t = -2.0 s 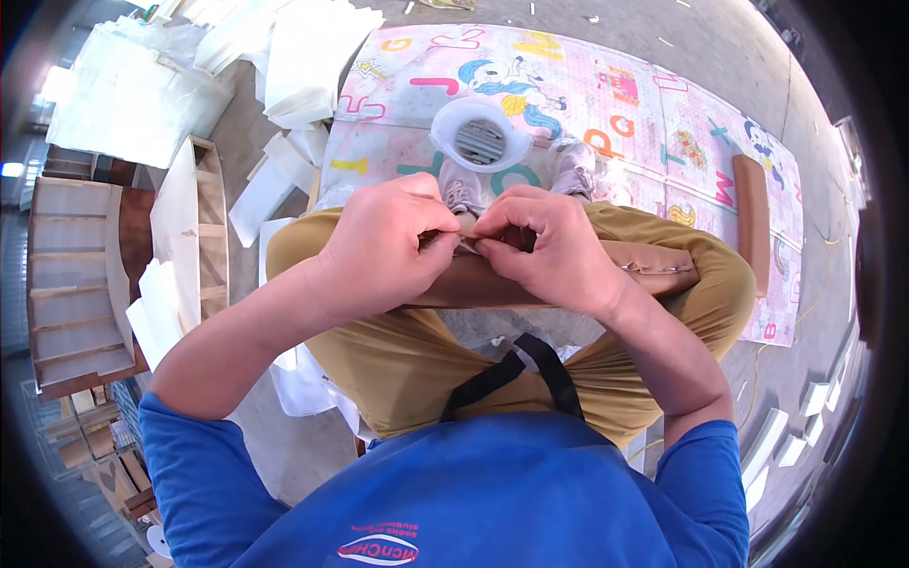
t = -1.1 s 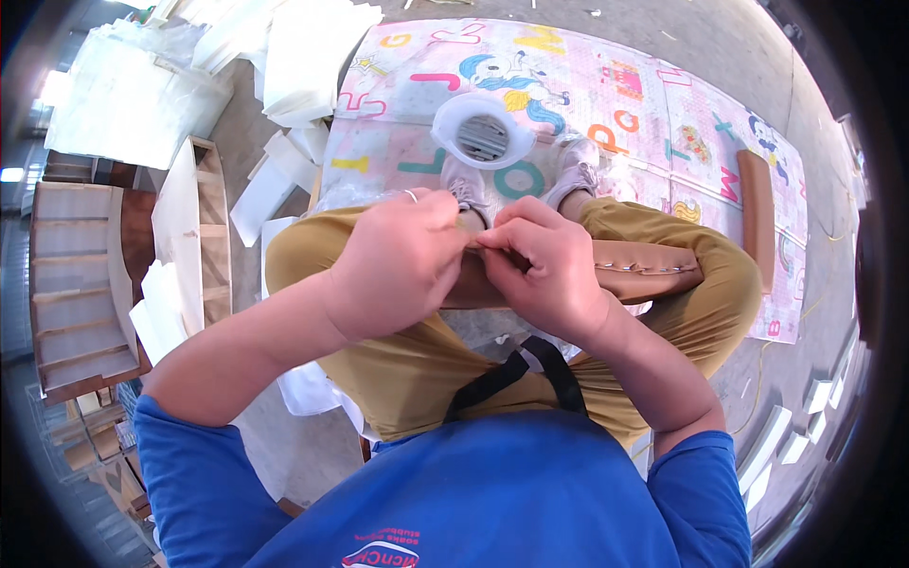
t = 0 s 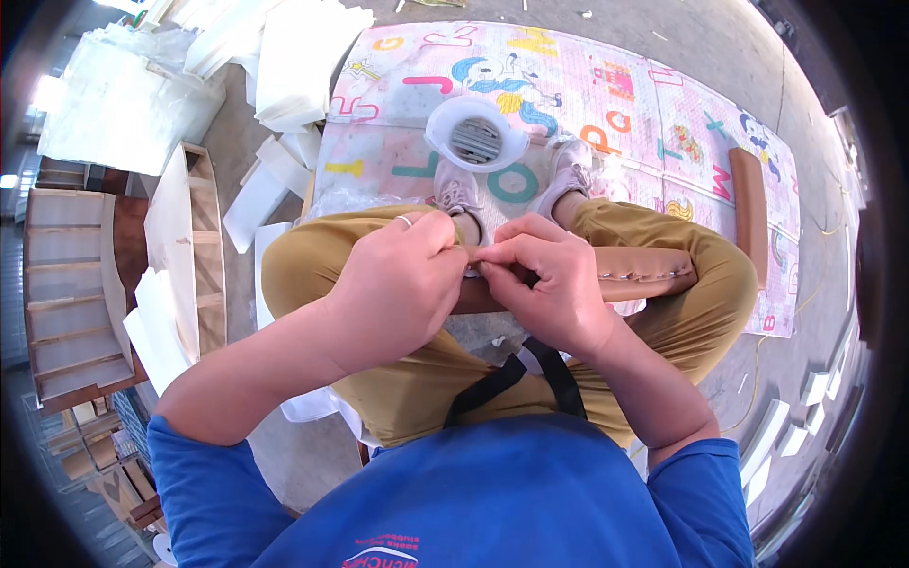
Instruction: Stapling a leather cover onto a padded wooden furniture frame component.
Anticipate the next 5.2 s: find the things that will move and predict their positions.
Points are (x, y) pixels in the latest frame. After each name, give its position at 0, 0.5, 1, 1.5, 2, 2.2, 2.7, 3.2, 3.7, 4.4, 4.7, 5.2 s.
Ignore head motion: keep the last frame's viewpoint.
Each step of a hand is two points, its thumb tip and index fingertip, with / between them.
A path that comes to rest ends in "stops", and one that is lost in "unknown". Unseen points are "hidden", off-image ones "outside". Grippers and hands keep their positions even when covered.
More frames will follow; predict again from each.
brown leather-covered padded panel: (520, 284) (518, 279) (517, 278) (517, 287) (509, 299) (506, 293) (495, 289) (495, 284) (510, 289) (510, 294) (516, 291) (520, 287)
left hand: (449, 275)/(460, 261) (445, 266)/(463, 256) (439, 333)/(462, 308) (432, 338)/(459, 308) (509, 235)/(491, 247) (516, 257)/(500, 274) (524, 241)/(513, 271) (488, 308)/(515, 262) (431, 321)/(466, 262) (455, 300)/(462, 292) (460, 282)/(462, 275) (459, 279)/(468, 273)
right hand: (489, 269)/(486, 253) (496, 272)/(495, 255) (501, 311)/(496, 296) (493, 320)/(484, 299) (506, 345)/(477, 327) (501, 340)/(492, 312) (493, 307)/(475, 277) (505, 327)/(474, 290) (492, 312)/(481, 292) (508, 307)/(499, 280) (500, 289)/(497, 275) (495, 286)/(488, 264)

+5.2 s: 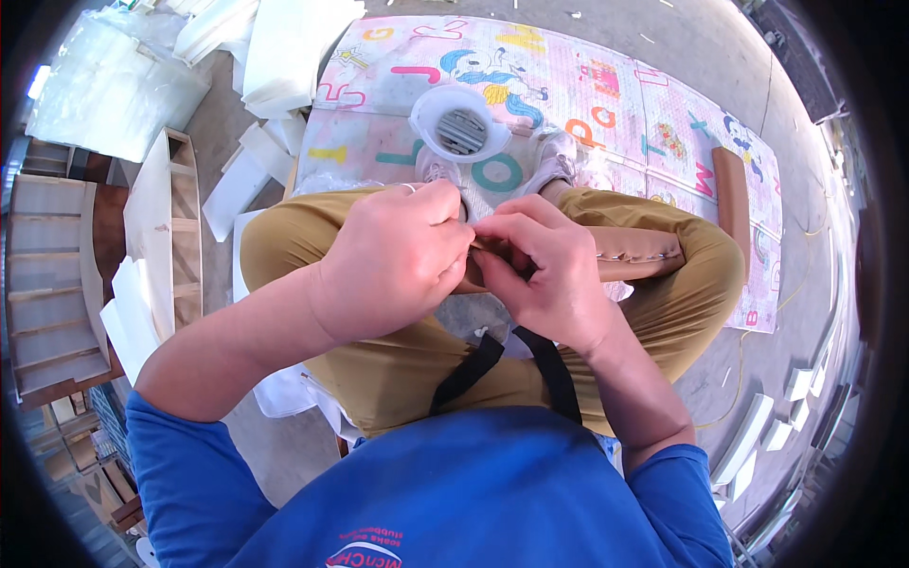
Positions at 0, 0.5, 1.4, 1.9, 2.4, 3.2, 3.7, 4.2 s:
brown leather-covered padded panel: (514, 257) (510, 257) (496, 258) (490, 263) (482, 268) (604, 259) (638, 226) (620, 231)
left hand: (451, 248)/(460, 241) (441, 234)/(444, 229) (412, 292)/(439, 260) (414, 305)/(428, 277) (397, 304)/(377, 183) (623, 415)/(658, 412) (610, 353)/(600, 282) (523, 270)/(518, 217)
right hand: (487, 258)/(481, 232) (482, 238)/(480, 228) (475, 271)/(467, 261) (476, 300)/(468, 261) (483, 280)/(480, 242) (660, 315)/(670, 320) (655, 343)/(655, 327) (652, 348)/(658, 323)

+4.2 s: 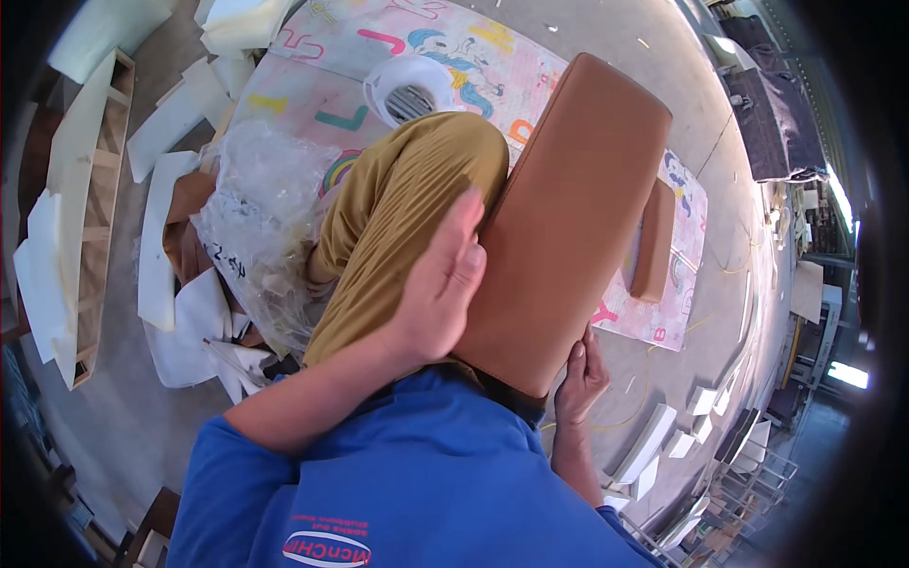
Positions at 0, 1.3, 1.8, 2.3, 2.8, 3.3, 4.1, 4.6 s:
brown leather-covered padded panel: (565, 227) (533, 216) (525, 222) (523, 220) (530, 222) (537, 236) (524, 229) (521, 235)
gray and red pneumatic staple gun: hidden hidden hidden hidden (519, 391) (460, 390) (629, 360) (618, 358)
left hand: (475, 244)/(471, 193) (525, 306)/(554, 256) (498, 284)/(483, 222) (499, 293)/(489, 228) (510, 301)/(517, 239) (512, 300)/(522, 240) (532, 310)/(533, 242) (533, 307)/(531, 240)
right hand: (576, 344)/(582, 321) (535, 348)/(541, 345) (521, 338)/(523, 349) (508, 340)/(517, 351) (575, 352)/(567, 350) (439, 404)/(452, 408) (652, 408)/(651, 380) (641, 399)/(636, 368)

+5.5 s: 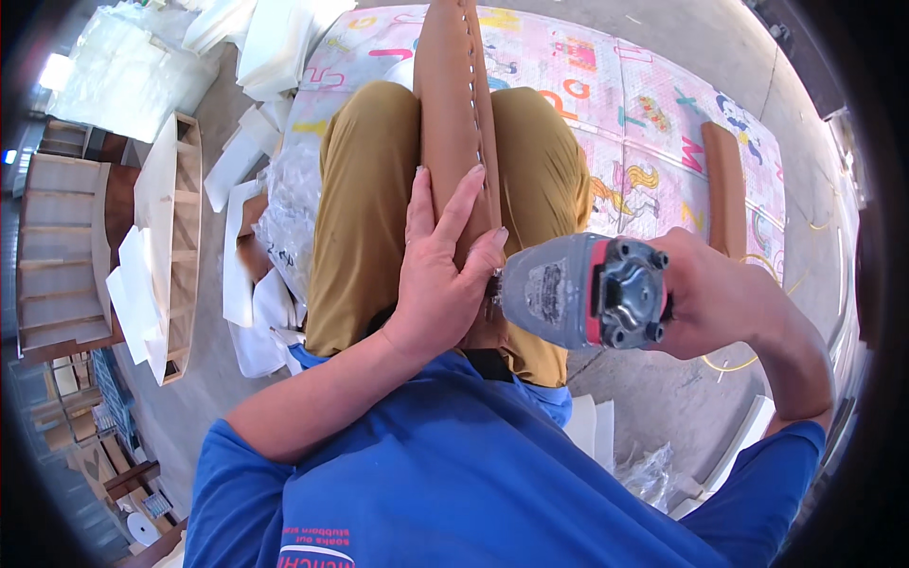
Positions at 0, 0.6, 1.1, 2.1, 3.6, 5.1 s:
gray and red pneumatic staple gun: (585, 293) (606, 254) (598, 257) (615, 187) (592, 179) (598, 222)
left hand: (496, 239)/(480, 172) (509, 272)/(480, 172) (512, 280)/(485, 174) (450, 205)/(447, 153) (495, 241)/(467, 155) (504, 254)/(466, 154)
right hand: (638, 329)/(603, 289) (657, 310)/(639, 276) (650, 304)/(620, 268) (657, 257)/(650, 230) (647, 232)/(628, 209) (638, 264)/(617, 234)

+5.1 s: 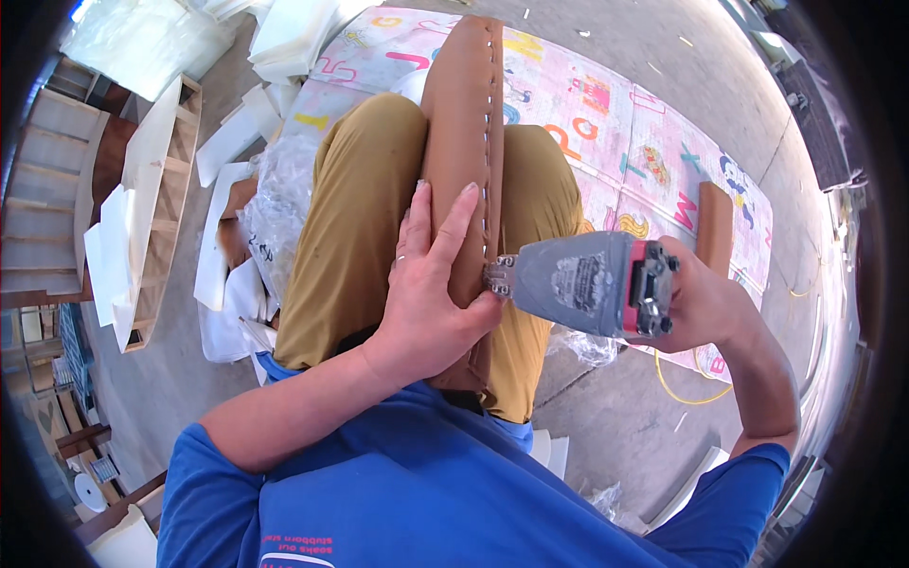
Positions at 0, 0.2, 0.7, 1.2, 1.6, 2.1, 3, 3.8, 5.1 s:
brown leather-covered padded panel: (463, 199) (457, 195) (452, 199) (448, 204) (470, 207) (470, 195) (499, 179) (443, 103) (547, 179)
gray and red pneumatic staple gun: (589, 285) (588, 298) (604, 381) (584, 381) (607, 356) (546, 415) hidden hidden hidden
left hand: (489, 295)/(470, 190) (486, 288)/(449, 180) (419, 252)/(419, 196) (470, 196)/(467, 138) (487, 186)/(486, 138) (532, 160)/(565, 132) (417, 143)/(437, 143) (307, 98)/(385, 79) (461, 243)/(493, 145)
right hand: (621, 329)/(606, 299) (624, 319)/(613, 281) (595, 386)/(602, 376) (579, 389)/(585, 381) (593, 367)/(607, 353) (586, 325)/(575, 292) (546, 401)/(573, 330) (495, 382)/(550, 282) (575, 265)/(545, 230)

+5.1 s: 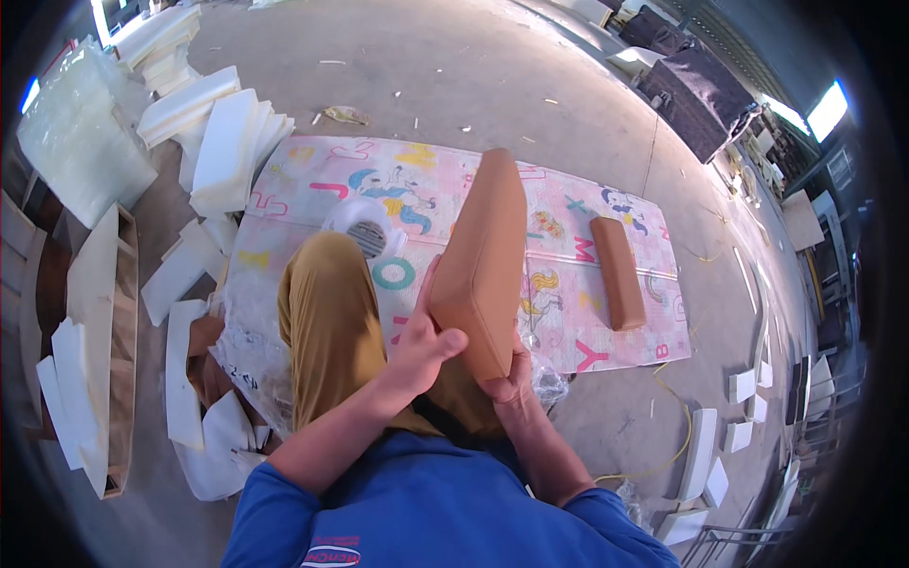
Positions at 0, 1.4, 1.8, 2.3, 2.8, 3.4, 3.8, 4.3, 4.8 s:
brown leather-covered padded panel: (483, 270) (472, 323) (452, 328) (458, 300) (456, 304) (453, 291) (446, 295) (440, 292) (439, 280)
left hand: (456, 323)/(445, 257) (360, 312)/(321, 263) (316, 304)/(314, 274) (346, 309)/(309, 251) (341, 316)/(307, 256) (330, 272)/(308, 232) (331, 255)/(334, 230) (315, 268)/(304, 215) (267, 285)/(271, 252)
right hand: (516, 321)/(485, 306) (589, 390)/(583, 344) (656, 381)/(633, 327) (643, 332)/(622, 309) (633, 333)/(615, 308) (624, 316)/(605, 298) (620, 315)/(602, 296) (611, 311)/(593, 296) (577, 319)/(567, 274)

